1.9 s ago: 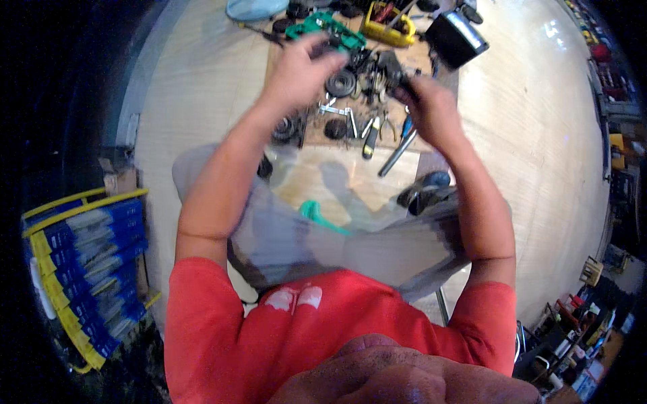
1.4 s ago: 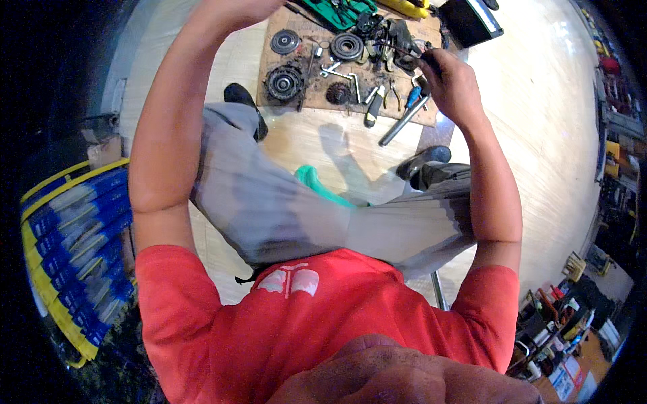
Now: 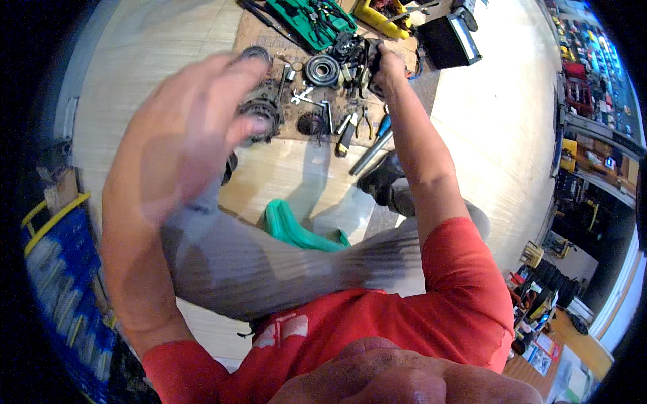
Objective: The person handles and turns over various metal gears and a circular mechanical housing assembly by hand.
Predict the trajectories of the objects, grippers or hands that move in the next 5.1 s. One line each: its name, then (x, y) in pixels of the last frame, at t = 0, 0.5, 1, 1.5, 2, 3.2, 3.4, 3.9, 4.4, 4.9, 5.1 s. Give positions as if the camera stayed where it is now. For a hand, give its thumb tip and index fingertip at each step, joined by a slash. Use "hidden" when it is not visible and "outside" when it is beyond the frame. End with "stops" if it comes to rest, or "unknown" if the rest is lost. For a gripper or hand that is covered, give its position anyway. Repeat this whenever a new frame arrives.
dark slotted motor rotor with copper windings: (311, 124) (311, 124) (311, 124) (311, 124) (309, 124) (286, 122) (289, 124) (282, 122) (358, 117) (411, 136) (388, 142)
thin dark metal hand tool: hidden hidden (335, 116) (327, 146) hidden hidden hidden hidden hidden hidden hidden
left hand: (239, 123)/(261, 61) (241, 160)/(273, 77) (269, 137)/(305, 67) (339, 112)/(337, 81) (315, 105)/(312, 72) (311, 100)/(299, 70) (305, 95)/(293, 65) (299, 101)/(290, 65) (342, 89)/(341, 49) (385, 130)/(398, 129) (373, 138)/(381, 129)
right hand: (378, 44)/(375, 48) (373, 5)/(373, 7) (346, 100)/(344, 101) (327, 143)/(327, 145) (304, 128)/(325, 123) (293, 144)/(312, 130) (286, 137)/(305, 118) (278, 133)/(291, 108) (344, 138)/(380, 92) (387, 157)/(450, 122) (373, 165)/(423, 126)

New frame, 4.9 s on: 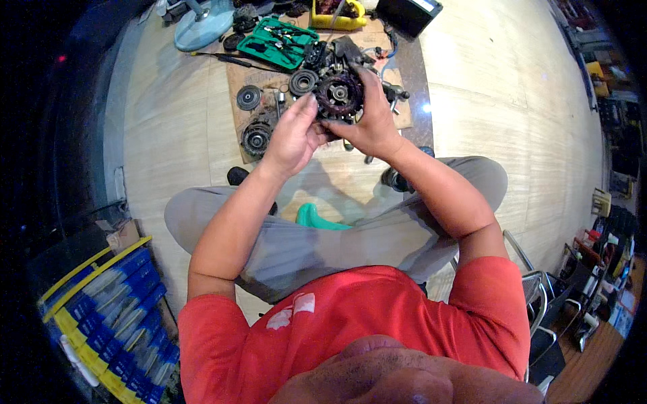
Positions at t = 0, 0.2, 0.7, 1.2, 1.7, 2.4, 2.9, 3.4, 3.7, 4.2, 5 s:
dark slotted motor rotor with copper windings: (340, 95) (336, 111) (314, 115) (311, 114) (311, 117) (315, 120) (313, 121) (315, 120) (314, 119) (312, 117) (316, 131)
left hand: (309, 101)/(328, 95) (319, 113)/(329, 104) (296, 117)/(307, 110) (292, 117)/(309, 112) (295, 120)/(305, 108) (298, 122)/(307, 112) (297, 124)/(306, 114) (297, 120)/(309, 115) (293, 118)/(309, 117) (287, 117)/(305, 113) (290, 113)/(310, 112)
right hand: (330, 122)/(355, 64) (331, 136)/(350, 82) (341, 117)/(343, 118) (336, 117)/(339, 115) (332, 112)/(337, 106) (334, 115)/(339, 112) (333, 116)/(336, 111) (339, 114)/(342, 116) (340, 116)/(341, 118) (338, 123)/(330, 98) (329, 131)/(330, 127)

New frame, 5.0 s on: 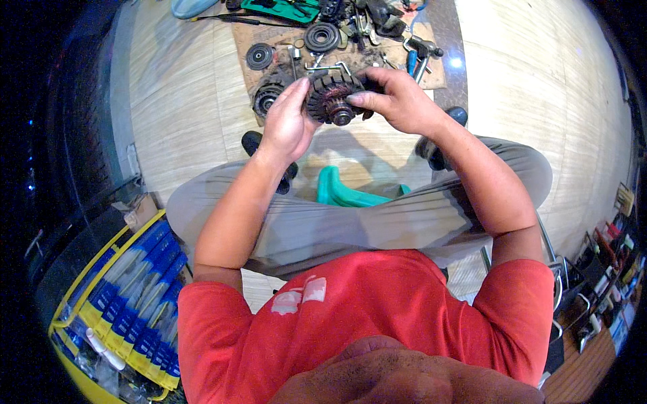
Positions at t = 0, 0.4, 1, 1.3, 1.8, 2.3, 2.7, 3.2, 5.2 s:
left hand: (301, 77)/(326, 74) (314, 87)/(323, 74) (308, 83)/(320, 73) (303, 82)/(320, 74) (312, 88)/(322, 73) (317, 92)/(322, 72) (315, 89)/(324, 75) (321, 93)/(325, 76) (303, 83)/(323, 76)
right hand: (350, 100)/(352, 93) (351, 81)/(347, 94) (354, 84)/(350, 91) (353, 87)/(349, 91) (352, 93)/(349, 92) (352, 95)/(355, 92) (351, 94)/(356, 93) (351, 97)/(360, 94) (356, 89)/(360, 95)

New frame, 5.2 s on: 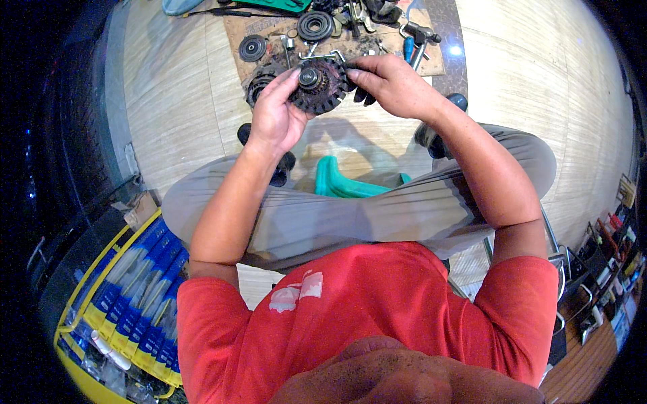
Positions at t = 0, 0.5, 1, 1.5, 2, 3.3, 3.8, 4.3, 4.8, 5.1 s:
dark slotted motor rotor with copper windings: (318, 85) (317, 83) (319, 84) (338, 83) (335, 84) (335, 83) (328, 77) (333, 79) (338, 80) (340, 81)
left hand: (294, 73)/(314, 65) (294, 71)/(313, 62) (293, 69)/(316, 66) (298, 68)/(344, 91) (295, 67)/(339, 93) (298, 66)/(337, 90) (287, 69)/(340, 84) (293, 70)/(346, 82) (298, 71)/(347, 86) (302, 70)/(347, 91)
right hand: (349, 76)/(354, 82) (351, 81)/(352, 79) (348, 95)/(337, 67) (356, 65)/(358, 76) (363, 50)/(359, 76) (362, 55)/(361, 76) (362, 53)/(359, 69) (361, 56)/(351, 68) (354, 62)/(348, 68) (351, 67)/(354, 75)

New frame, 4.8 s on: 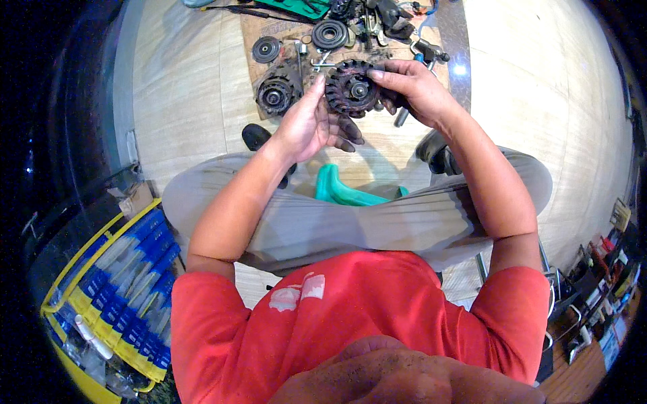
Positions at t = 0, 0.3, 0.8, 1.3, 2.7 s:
dark slotted motor rotor with copper windings: (353, 88) (355, 90) (350, 88) (347, 90) (331, 86)
left hand: (316, 75)/(360, 95) (319, 75)/(359, 100) (316, 74)/(357, 98) (314, 76)/(344, 86) (314, 73)/(331, 78)
right hand: (370, 73)/(363, 78) (367, 77)/(367, 85) (367, 79)/(367, 89) (365, 85)/(365, 89) (359, 96)/(359, 96)

